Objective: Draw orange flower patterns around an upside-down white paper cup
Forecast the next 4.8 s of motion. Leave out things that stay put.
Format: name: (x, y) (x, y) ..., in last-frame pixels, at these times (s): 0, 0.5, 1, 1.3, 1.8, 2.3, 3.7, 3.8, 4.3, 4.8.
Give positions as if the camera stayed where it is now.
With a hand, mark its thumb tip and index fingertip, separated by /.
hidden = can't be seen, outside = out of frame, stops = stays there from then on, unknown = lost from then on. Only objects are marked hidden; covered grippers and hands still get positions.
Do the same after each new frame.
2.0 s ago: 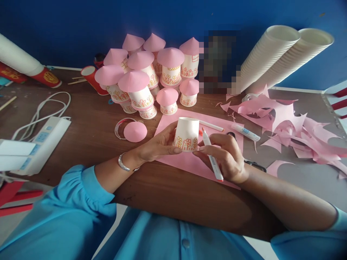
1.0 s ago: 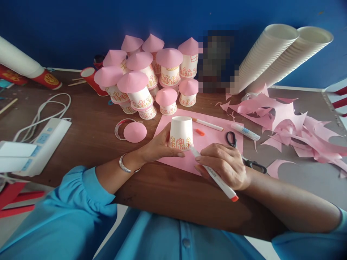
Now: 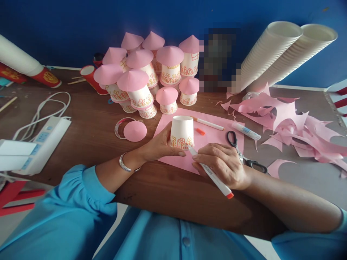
white marker with orange tip: (210, 172) (210, 174) (218, 157) (213, 150) (209, 159) (213, 172) (209, 170) stops
left hand: (189, 157)/(193, 132) (188, 156)/(190, 128) (183, 150)/(189, 121) (185, 154)/(193, 124) (190, 158)/(195, 129) (186, 153)/(188, 124) (187, 154)/(186, 124) (187, 154)/(186, 123) (187, 154)/(187, 122) (188, 153)/(189, 122)
right hand: (196, 160)/(192, 159) (195, 161)/(192, 165) (203, 155)/(196, 153) (200, 148)/(196, 147) (199, 158)/(190, 156) (198, 161)/(197, 161) (196, 159)/(194, 161) (197, 159)/(194, 161) (197, 160)/(193, 163) (196, 161)/(194, 165)

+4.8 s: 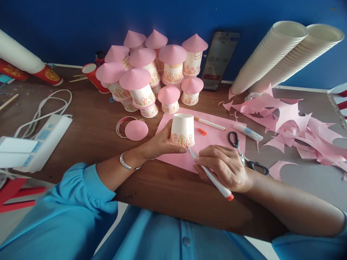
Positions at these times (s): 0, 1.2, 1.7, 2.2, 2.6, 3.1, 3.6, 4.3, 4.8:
white marker with orange tip: (210, 173) (211, 163) (217, 172) (214, 170) (214, 169) (213, 169) (213, 171) (212, 174) (214, 152)
left hand: (189, 153)/(191, 122) (187, 148)/(195, 126) (189, 150)/(194, 125) (190, 151)/(192, 125) (190, 152)/(191, 125) (190, 152)/(191, 125) (189, 152)/(192, 124) (188, 152)/(192, 123) (184, 144)/(194, 121)
right hand: (197, 161)/(196, 165) (203, 162)/(192, 157) (201, 159)/(199, 160) (200, 159)/(197, 159) (199, 158)/(196, 158) (199, 159)/(195, 159) (199, 159)/(194, 158) (198, 161)/(195, 164) (205, 151)/(198, 149)

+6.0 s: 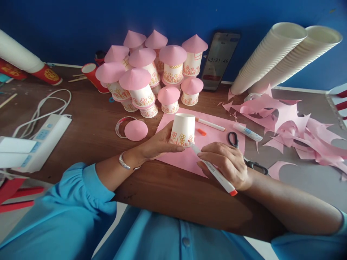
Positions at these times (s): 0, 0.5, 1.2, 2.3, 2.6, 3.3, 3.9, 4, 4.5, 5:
white paper cup with orange flowers: (183, 130) (184, 130) (184, 130) (184, 130) (184, 130) (183, 130) (188, 137) (188, 138) (182, 129) (182, 127)
white marker with orange tip: (214, 169) (213, 168) (212, 168) (210, 170) (210, 172) (224, 139) (219, 136) (218, 137) (232, 150) (216, 172)
left hand: (188, 150)/(193, 123) (188, 150)/(192, 123) (188, 150)/(191, 122) (186, 150)/(193, 123) (187, 150)/(194, 123) (184, 151)/(191, 122) (192, 168)/(195, 126) (193, 164)/(194, 128) (185, 150)/(190, 125) (185, 146)/(193, 121)
right hand: (200, 159)/(198, 158) (199, 159)/(196, 157) (199, 159)/(195, 158) (197, 160)/(194, 160) (198, 161)/(193, 162) (200, 148)/(204, 138) (198, 147)/(201, 129) (196, 149)/(202, 129) (204, 155)/(207, 144) (201, 165)/(196, 161)

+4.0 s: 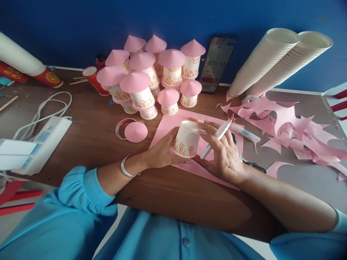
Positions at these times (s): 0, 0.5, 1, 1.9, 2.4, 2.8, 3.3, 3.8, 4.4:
white paper cup with orange flowers: (187, 139) (181, 130) (181, 129) (183, 131) (182, 131) (182, 130) (182, 127) (181, 125) (181, 129)
white marker with orange tip: (216, 138) (230, 151) (214, 172) (210, 167) (209, 168) (209, 168) (213, 165) (211, 164) (215, 163)
left hand: (192, 165)/(193, 129) (184, 151)/(189, 126) (184, 148)/(191, 123) (186, 151)/(194, 127) (187, 150)/(193, 127) (185, 149)/(193, 126) (181, 143)/(189, 123) (176, 138)/(187, 118) (183, 147)/(190, 124)
right hand: (195, 150)/(200, 130) (202, 156)/(205, 145) (200, 166)/(195, 162) (198, 159)/(195, 157) (198, 160)/(195, 160) (197, 159)/(195, 160) (202, 163)/(199, 160) (200, 162)/(195, 159) (205, 169)/(195, 147)

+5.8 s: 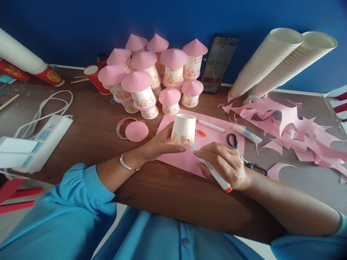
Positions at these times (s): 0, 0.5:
white marker with orange tip: (211, 167) (215, 160)

